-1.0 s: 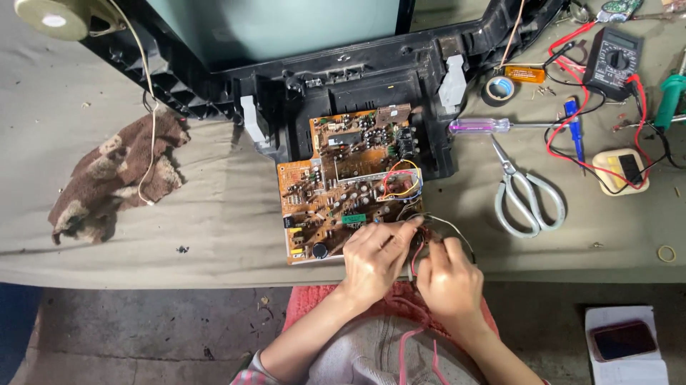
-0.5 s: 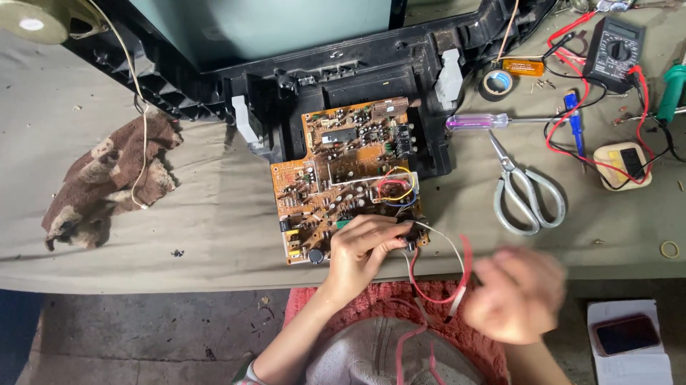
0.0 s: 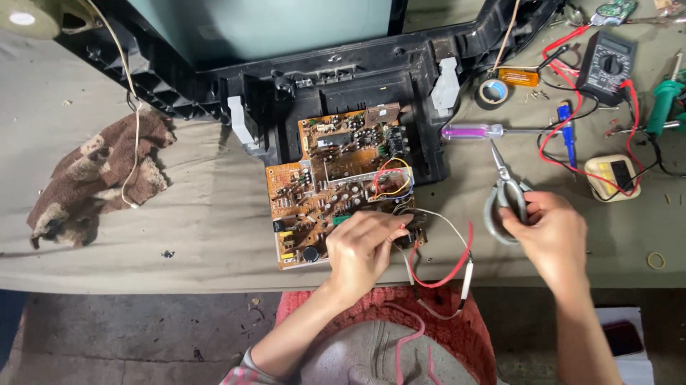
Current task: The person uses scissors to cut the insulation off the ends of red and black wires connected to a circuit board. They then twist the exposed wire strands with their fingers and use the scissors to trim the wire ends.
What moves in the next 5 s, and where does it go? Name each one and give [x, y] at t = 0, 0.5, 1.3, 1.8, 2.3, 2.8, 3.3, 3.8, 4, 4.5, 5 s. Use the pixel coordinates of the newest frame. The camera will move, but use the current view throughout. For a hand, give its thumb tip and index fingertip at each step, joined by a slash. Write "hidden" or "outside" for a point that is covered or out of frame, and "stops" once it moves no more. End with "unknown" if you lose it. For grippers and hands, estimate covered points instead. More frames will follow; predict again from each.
gray-handled scissors: [508, 195] [538, 316] [409, 294] [403, 289] [396, 286] [398, 284] [415, 282] [421, 282] [420, 281] [410, 297] [400, 294]
thick red wire: [447, 278] [447, 278] [447, 278] [447, 278] [447, 278] [447, 278] [447, 278] [447, 278] [447, 278] [447, 278] [379, 263]
left hand: [400, 232]/[404, 218] [362, 230]/[365, 218] [350, 227]/[348, 208] [350, 227]/[350, 206] [353, 229]/[354, 209] [355, 229]/[356, 209] [360, 230]/[363, 209] [362, 227]/[363, 209] [362, 227]/[364, 211] [443, 280]/[419, 237] [364, 247]/[378, 230]
right hand: [508, 215]/[524, 205] [523, 351]/[516, 362] [466, 294]/[418, 333] [458, 290]/[412, 331] [449, 289]/[400, 325] [454, 289]/[400, 322] [452, 284]/[412, 323] [450, 283]/[412, 322] [440, 286]/[409, 320] [393, 309]/[398, 312] [379, 302]/[402, 299]

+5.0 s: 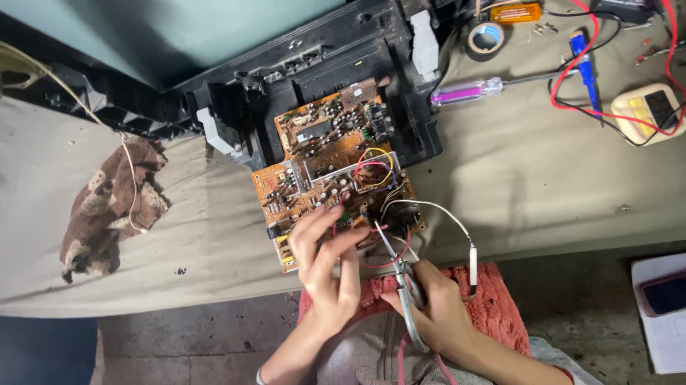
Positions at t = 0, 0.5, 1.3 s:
gray-handled scissors: [404, 291] [413, 287] [429, 287]
thick red wire: [372, 266] [383, 272] [381, 279]
left hand: [354, 251]/[364, 232] [375, 272]/[370, 249] [376, 278]/[373, 255]
right hand: [385, 298]/[410, 292] [430, 292]/[405, 316] [465, 262]/[426, 310]

